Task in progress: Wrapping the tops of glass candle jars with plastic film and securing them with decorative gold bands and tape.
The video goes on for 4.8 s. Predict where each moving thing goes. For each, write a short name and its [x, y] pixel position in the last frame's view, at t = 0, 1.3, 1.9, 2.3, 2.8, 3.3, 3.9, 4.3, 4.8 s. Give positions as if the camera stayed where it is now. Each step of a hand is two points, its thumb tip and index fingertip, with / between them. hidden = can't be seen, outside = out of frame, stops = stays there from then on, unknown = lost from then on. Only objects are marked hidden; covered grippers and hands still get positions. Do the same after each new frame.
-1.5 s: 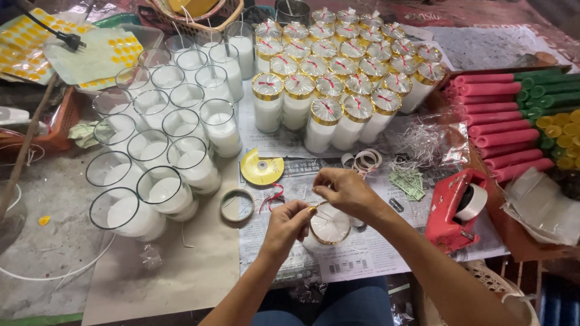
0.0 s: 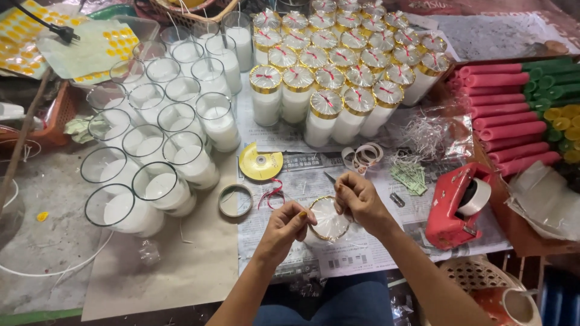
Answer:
black-handled scissors: [343, 193] [391, 223] [344, 250] [377, 229] [354, 205] stops
thin red ribbon: [273, 195] [273, 195] [273, 195] [273, 195] [273, 195] [269, 197] [295, 235] [311, 241] [332, 232]
left hand: [306, 215]/[306, 220] [318, 198]/[307, 200] [316, 222]/[318, 222] [295, 262]/[300, 251] [254, 220]/[253, 209] [259, 198]/[261, 202] [295, 248]/[297, 242] [312, 261]/[312, 232] [326, 226]/[323, 217]
right hand: [338, 189]/[340, 194] [390, 254]/[384, 228] [367, 275]/[345, 264] [382, 257]/[373, 237] [365, 226]/[362, 211] [381, 227]/[378, 215] [303, 251]/[298, 236] [316, 250]/[310, 245] [354, 239]/[351, 242]

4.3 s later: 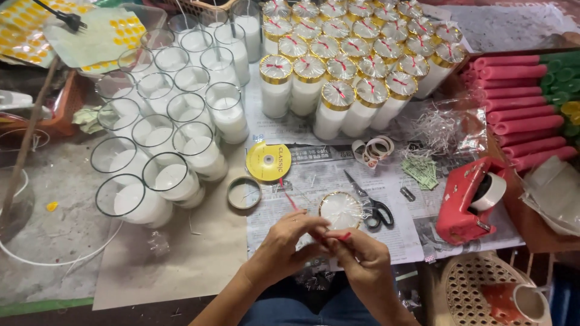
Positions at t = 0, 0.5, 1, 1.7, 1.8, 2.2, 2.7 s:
thin red ribbon: [326, 233] [345, 224] [347, 202] [339, 201] stops
left hand: [328, 253]/[327, 224] [339, 218]/[336, 209] [336, 214]/[343, 218] [341, 185]/[338, 188] [340, 183]/[338, 184] [335, 184]/[334, 184] [340, 181]/[340, 185]
right hand: [331, 242]/[324, 237] [366, 232]/[363, 235] [349, 191]/[351, 193] [341, 201]/[337, 203] stops

